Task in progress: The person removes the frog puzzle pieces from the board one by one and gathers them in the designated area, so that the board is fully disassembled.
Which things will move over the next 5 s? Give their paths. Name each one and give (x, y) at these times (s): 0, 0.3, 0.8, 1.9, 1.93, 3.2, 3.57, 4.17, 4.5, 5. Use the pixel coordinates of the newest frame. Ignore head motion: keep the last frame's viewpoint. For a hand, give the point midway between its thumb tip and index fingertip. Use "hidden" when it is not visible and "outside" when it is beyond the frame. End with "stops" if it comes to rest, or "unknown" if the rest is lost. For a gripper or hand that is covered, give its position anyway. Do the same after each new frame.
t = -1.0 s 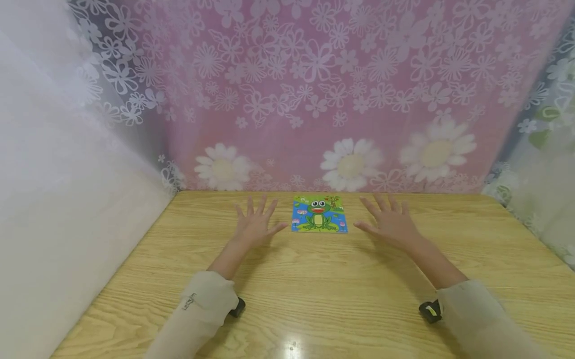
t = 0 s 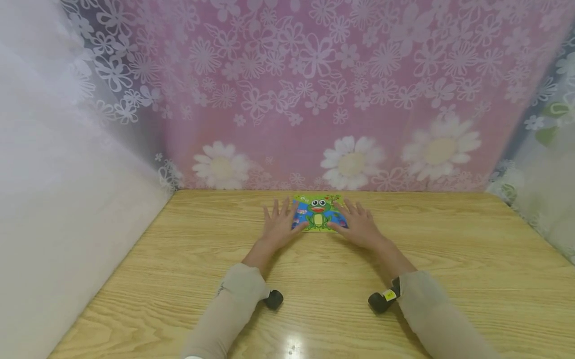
frog puzzle board: (319, 213) (319, 214) (318, 213) hidden hidden (315, 230) (314, 234) (312, 241) (309, 246) (305, 254)
green and blue puzzle piece: (303, 200) (303, 201) (302, 201) hidden hidden (297, 216) (297, 218) (293, 224) (291, 228) (287, 235)
puzzle piece with frog eyes: (318, 201) (319, 202) (317, 201) hidden hidden (315, 217) (314, 221) (311, 227) (309, 231) (306, 238)
puzzle piece with apple tree: (333, 201) (334, 202) (333, 201) hidden hidden (332, 216) (331, 219) (329, 225) (327, 229) (324, 237)
blue puzzle piece with pink lotus: (303, 211) (303, 212) (303, 211) hidden hidden (299, 229) (299, 232) (295, 239) (293, 244) (288, 252)

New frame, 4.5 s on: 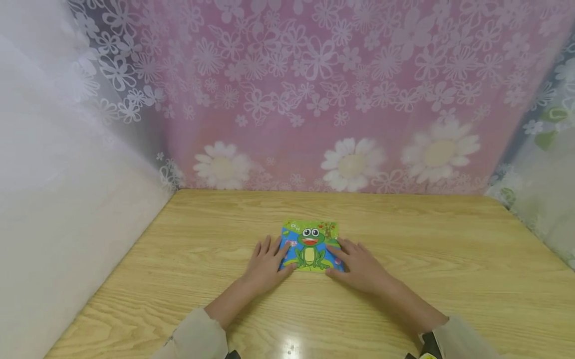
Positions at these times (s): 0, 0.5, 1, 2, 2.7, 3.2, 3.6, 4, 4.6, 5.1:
frog puzzle board: (309, 247) (305, 255) (301, 260) (294, 269) stops
green and blue puzzle piece: (291, 229) (287, 235) (283, 240) (277, 246) stops
puzzle piece with frog eyes: (309, 232) (306, 239) (302, 243) (293, 248) stops
puzzle piece with apple tree: (327, 230) (324, 238) (320, 241) (315, 247) stops
blue puzzle piece with pink lotus: (292, 244) (288, 252) (283, 257) (276, 264) stops

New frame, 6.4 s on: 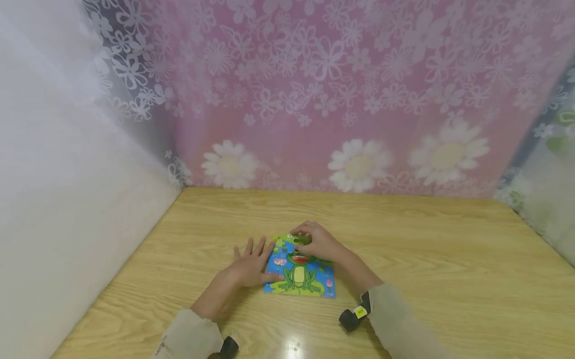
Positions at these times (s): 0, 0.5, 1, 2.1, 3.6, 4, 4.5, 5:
green and blue puzzle piece: (294, 240) (317, 235) (342, 241) (347, 247) stops
right hand: (297, 240) (324, 235) (349, 237) (355, 245) (309, 245) stops

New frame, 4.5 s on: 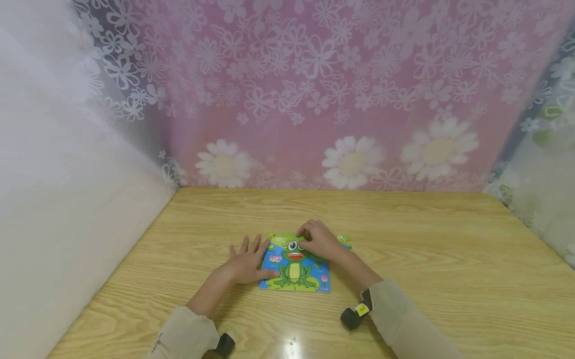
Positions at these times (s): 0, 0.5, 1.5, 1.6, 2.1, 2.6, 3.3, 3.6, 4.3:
puzzle piece with frog eyes: (296, 244) (296, 244) (297, 243) (297, 243) (300, 240) (323, 237) (358, 236) (365, 237) (367, 242)
right hand: (303, 240) (302, 243) (302, 242) (303, 242) (307, 239) (331, 235) (365, 235) (373, 236) (373, 241)

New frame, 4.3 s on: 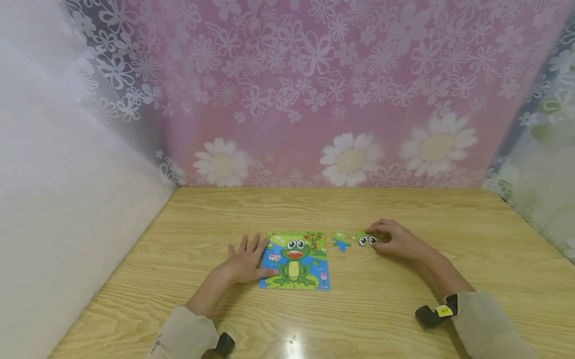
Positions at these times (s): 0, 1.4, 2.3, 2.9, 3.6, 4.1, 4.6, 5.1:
puzzle piece with apple tree: (314, 241) (314, 241) (313, 241) (313, 241) (314, 240) (327, 239) (360, 237) (385, 237)
right hand: (373, 238) (320, 239) (315, 240) (315, 242) (316, 241) (332, 236) (366, 234) (389, 234)

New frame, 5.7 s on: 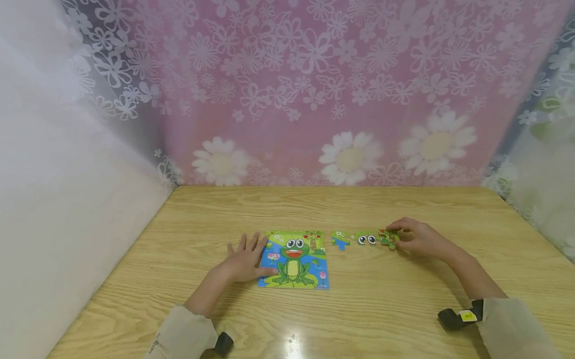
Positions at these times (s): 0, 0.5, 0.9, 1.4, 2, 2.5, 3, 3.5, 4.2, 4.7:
right hand: (396, 236) (396, 238) (395, 237) (396, 235) (372, 232) (332, 237) (296, 245) (285, 253) stops

